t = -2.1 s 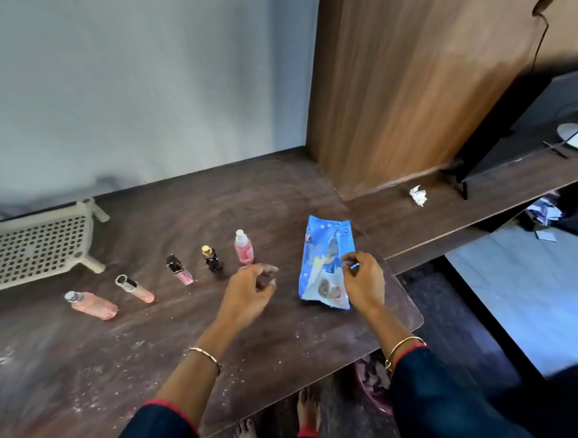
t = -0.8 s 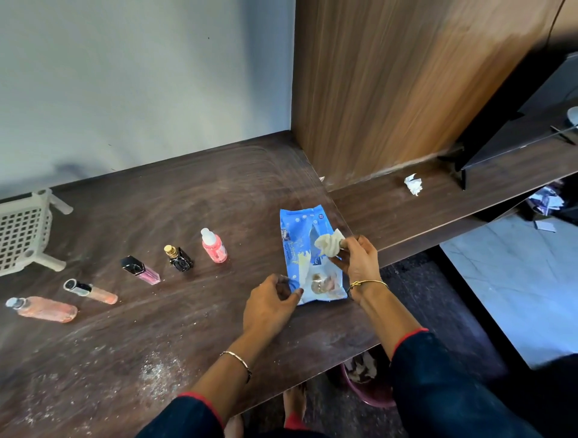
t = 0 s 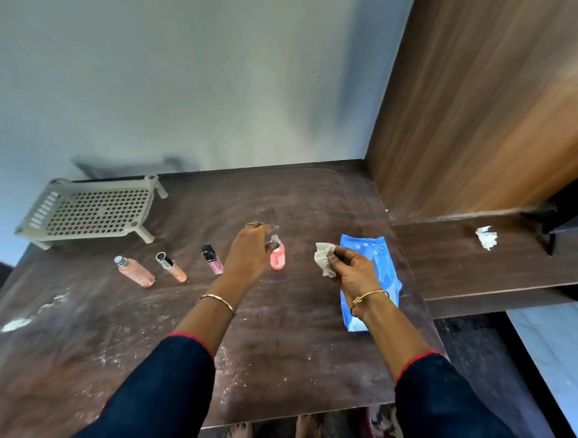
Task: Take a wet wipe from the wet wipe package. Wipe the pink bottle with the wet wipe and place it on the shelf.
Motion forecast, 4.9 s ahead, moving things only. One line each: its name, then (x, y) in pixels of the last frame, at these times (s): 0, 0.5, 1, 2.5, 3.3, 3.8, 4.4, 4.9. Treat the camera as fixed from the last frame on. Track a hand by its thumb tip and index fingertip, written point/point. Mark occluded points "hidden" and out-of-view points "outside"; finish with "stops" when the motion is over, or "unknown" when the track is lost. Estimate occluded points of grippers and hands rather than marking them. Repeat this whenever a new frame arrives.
white wet wipe: (324, 258) (313, 261) (230, 270) (174, 306) (194, 335) (196, 351) (190, 373) (190, 376)
pink spray bottle with white cap: (277, 254) (280, 265) (248, 283) (205, 302) (212, 330) (211, 337) (204, 328) (198, 337)
left hand: (274, 242)/(276, 226) (271, 249)/(268, 243) (223, 253)/(223, 251) (176, 271)/(180, 268) (203, 300)/(194, 306) (202, 320)/(198, 314) (190, 318)/(195, 306) (192, 324)/(190, 325)
right hand: (326, 252)/(322, 245) (316, 256)/(312, 250) (243, 279)/(232, 270) (181, 327)/(176, 310) (204, 351)/(205, 330) (216, 359)/(209, 359) (204, 371)/(203, 368) (207, 379)/(205, 376)

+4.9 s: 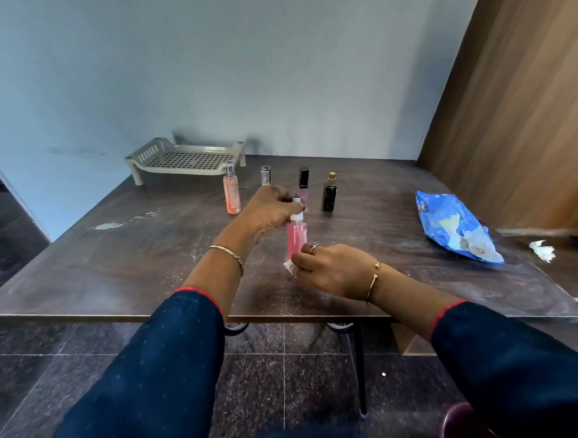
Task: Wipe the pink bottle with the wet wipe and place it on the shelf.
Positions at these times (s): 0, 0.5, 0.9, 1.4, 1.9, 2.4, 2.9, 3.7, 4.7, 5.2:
white wet wipe: (291, 266) (288, 245) (288, 228) (296, 225) (289, 272) (288, 255) (287, 228) (287, 249) (283, 226) (278, 240)
pink spray bottle with white cap: (296, 238) (290, 241) (293, 239) (299, 245) (294, 242) (286, 243) (289, 244) (288, 239) (283, 239) (280, 238)
left hand: (303, 208)/(305, 203) (293, 209)/(300, 201) (290, 204)/(297, 197) (303, 209)/(308, 201) (299, 209)/(297, 202) (284, 211)/(286, 202) (288, 210)/(295, 202) (293, 211)/(292, 199) (287, 207)/(292, 196) (283, 203)/(289, 196)
right hand: (310, 269)/(306, 270) (301, 249)/(295, 246) (306, 236)/(294, 233) (312, 238)/(298, 229) (310, 279)/(301, 275) (304, 262)/(289, 256) (301, 240)/(293, 235) (303, 254)/(293, 249) (303, 235)/(290, 231) (294, 240)/(281, 240)

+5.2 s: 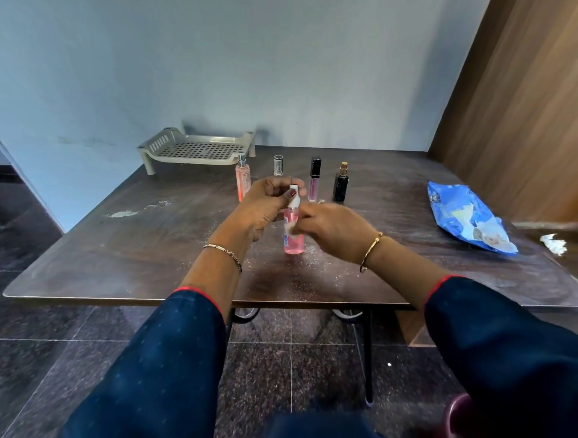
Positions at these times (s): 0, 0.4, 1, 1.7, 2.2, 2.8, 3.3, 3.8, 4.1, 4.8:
white wet wipe: (292, 228) (294, 250) (292, 253) (293, 251) (295, 257) (298, 265) (296, 247) (294, 249) (295, 244) (299, 223)
left hand: (297, 191)/(303, 184) (292, 190)/(302, 186) (289, 195)/(292, 187) (288, 197)/(293, 187) (302, 193)/(305, 187) (297, 194)/(298, 187) (298, 195)/(305, 191) (308, 199)/(306, 192) (302, 198)/(300, 195) (300, 196)/(308, 194)
right hand: (307, 228)/(294, 228) (316, 256)/(303, 255) (303, 255)/(294, 253) (304, 249)/(295, 251) (313, 254)/(298, 256) (313, 261)/(300, 260) (313, 249)/(303, 249) (313, 252)/(301, 252) (312, 244)/(303, 247) (314, 227)/(307, 229)

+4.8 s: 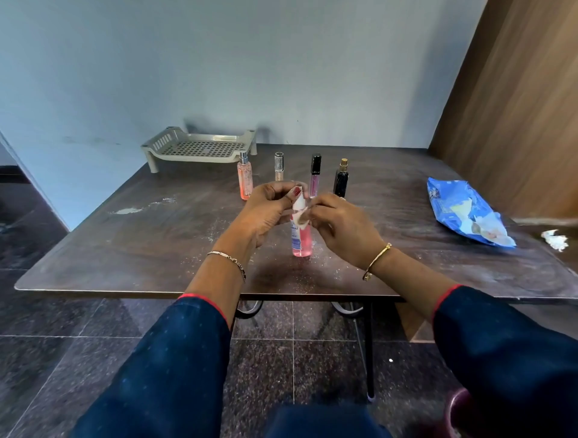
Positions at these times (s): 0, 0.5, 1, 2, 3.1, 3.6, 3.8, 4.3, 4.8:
white wet wipe: (300, 218) (301, 215) (300, 211) (316, 233) (306, 254) (303, 256) (307, 235) (336, 236) (361, 247)
left hand: (300, 191)/(308, 190) (300, 191)/(309, 188) (300, 190)/(307, 190) (293, 194)/(304, 188) (307, 193)/(299, 190) (321, 194)/(301, 189) (320, 195)/(300, 189) (320, 199)/(301, 192) (323, 206)/(306, 197)
right hand: (315, 222)/(308, 224) (316, 219)/(309, 220) (315, 219)/(307, 218) (322, 234)/(314, 231) (317, 251)/(307, 249) (316, 255)/(305, 252) (324, 243)/(309, 236) (345, 235)/(335, 234) (347, 232)/(331, 209)

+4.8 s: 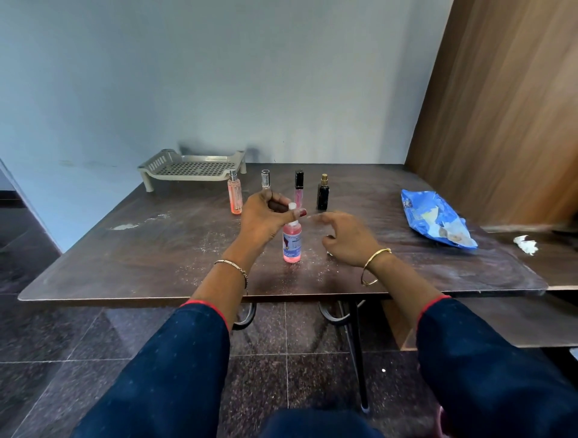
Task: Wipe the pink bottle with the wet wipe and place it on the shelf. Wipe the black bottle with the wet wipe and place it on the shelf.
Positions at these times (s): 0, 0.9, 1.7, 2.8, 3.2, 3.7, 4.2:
white wet wipe: (330, 252) (330, 252) (330, 252) (330, 252) (346, 243) (352, 230) (356, 211)
pink spray bottle with white cap: (292, 238) (215, 148) (215, 158) stops
left hand: (303, 214)/(289, 207) (220, 115)/(213, 116) (218, 138)/(212, 139) (279, 150)/(277, 142) (309, 171)/(306, 173) (325, 172)/(328, 171) (325, 177)/(328, 177)
right hand: (327, 237)/(312, 218) (210, 134)/(217, 130) (228, 150)/(228, 137) (298, 168)/(292, 162) (335, 246)/(336, 239) (338, 242)/(336, 239) (347, 218)/(346, 218)

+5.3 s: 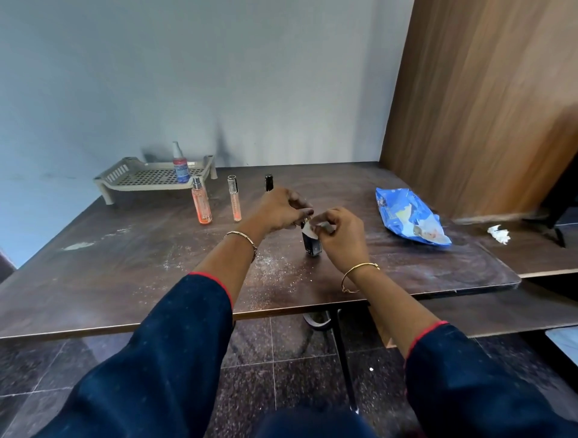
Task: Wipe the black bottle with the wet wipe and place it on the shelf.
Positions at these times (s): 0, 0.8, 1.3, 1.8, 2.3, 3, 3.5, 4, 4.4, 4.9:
white wet wipe: (310, 230) (312, 227) (311, 238) (321, 250) (329, 241) (323, 250) (335, 227) (317, 262) (318, 240) (320, 240)
black bottle with gold cap: (311, 239) (314, 247) (313, 244) (322, 244) (329, 242) (328, 241) (320, 243) (315, 244) (317, 248) (318, 249)
left hand: (308, 212)/(308, 211) (307, 222)/(310, 220) (312, 218)/(312, 214) (323, 218)/(322, 215) (338, 219)/(332, 217) (336, 217)/(333, 216) (316, 220)/(319, 216) (314, 224)/(314, 218) (311, 227)/(312, 221) (315, 226)/(317, 221)
right hand: (317, 230)/(313, 225) (319, 227)/(318, 226) (323, 239)/(316, 237) (330, 255)/(323, 250) (340, 246)/(333, 244) (335, 253)/(331, 250) (344, 229)/(339, 223) (321, 264)/(320, 262) (319, 241)/(323, 240) (321, 241)/(323, 238)

